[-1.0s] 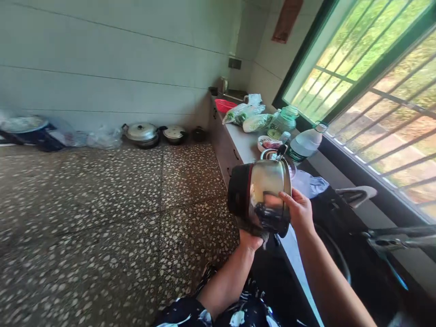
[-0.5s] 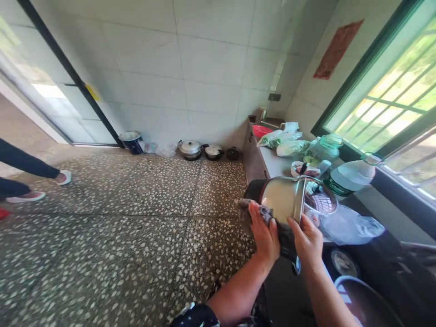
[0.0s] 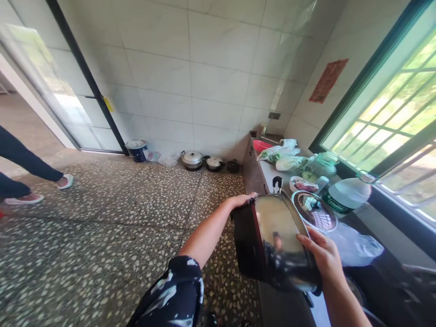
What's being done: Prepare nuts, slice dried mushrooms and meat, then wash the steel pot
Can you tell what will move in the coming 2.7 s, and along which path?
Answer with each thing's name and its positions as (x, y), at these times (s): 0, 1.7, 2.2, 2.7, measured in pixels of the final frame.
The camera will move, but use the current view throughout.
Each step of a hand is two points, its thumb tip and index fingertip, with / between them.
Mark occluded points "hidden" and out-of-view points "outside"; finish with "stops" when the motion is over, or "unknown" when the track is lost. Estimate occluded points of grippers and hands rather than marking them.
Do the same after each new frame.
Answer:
steel pot with black base: (274, 242) (266, 234) (261, 232) (259, 231)
gray cleaning cloth: hidden (224, 247) (233, 222) hidden
left hand: (258, 191)/(257, 203) (234, 240)/(245, 235) (227, 226)/(223, 218) unknown
right hand: (299, 235)/(293, 227) (292, 224)/(293, 215) (261, 230)/(266, 217) (273, 227)/(277, 215)

